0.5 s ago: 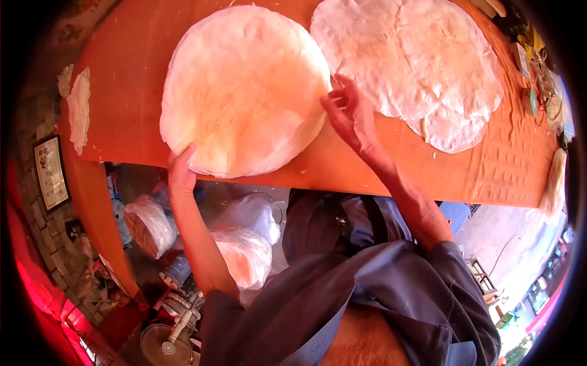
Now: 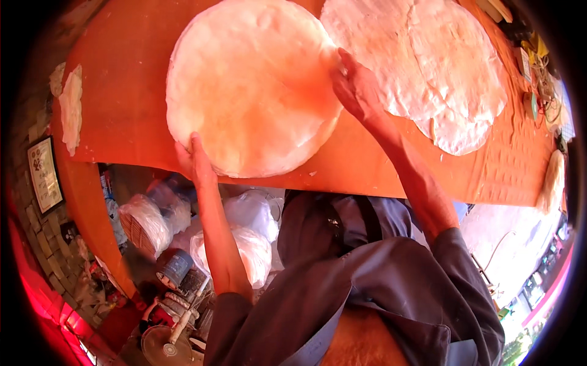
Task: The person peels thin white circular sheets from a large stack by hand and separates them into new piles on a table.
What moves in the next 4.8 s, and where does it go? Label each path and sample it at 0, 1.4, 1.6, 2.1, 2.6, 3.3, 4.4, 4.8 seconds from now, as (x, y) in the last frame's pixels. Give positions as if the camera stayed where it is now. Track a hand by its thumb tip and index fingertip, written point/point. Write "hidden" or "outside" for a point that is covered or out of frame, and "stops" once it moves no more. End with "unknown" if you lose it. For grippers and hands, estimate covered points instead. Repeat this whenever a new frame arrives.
stack of white round sheets: (254, 89) (267, 86) stops
thin white round sheet: (456, 59) (458, 61) (454, 61) (478, 64) (485, 42) (442, 85) (442, 87) (456, 87)
thin white round sheet: (371, 46) (371, 46) (371, 46) (398, 57) (453, 93) hidden hidden hidden
left hand: (194, 133)/(189, 129) (175, 145)/(160, 142) (203, 122)/(184, 111) (398, 108)/(403, 97) (434, 142)/(431, 133) (379, 83)/(369, 75) (394, 98)/(392, 102) (422, 105)/(422, 105)
right hand: (337, 72)/(339, 48) (456, 99)/(471, 88) (491, 105)/(492, 112) (536, 67)/(532, 65) unknown

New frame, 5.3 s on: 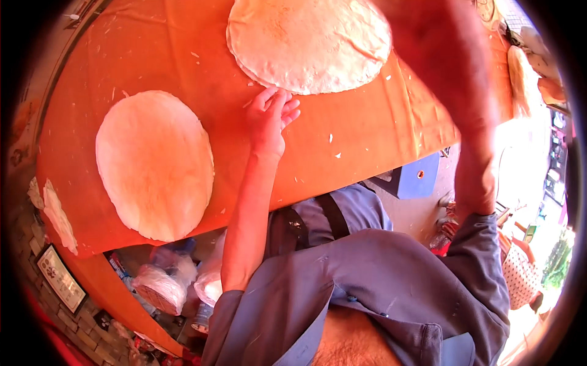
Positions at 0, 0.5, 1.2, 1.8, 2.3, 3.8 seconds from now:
thin white round sheet: hidden hidden (309, 35) (404, 36) hidden (286, 102)
left hand: (280, 91)/(281, 90) (274, 74)/(281, 75) (285, 61)/(285, 55) (290, 121)/(290, 114) (271, 137)/(273, 131) (240, 151)/(235, 141)

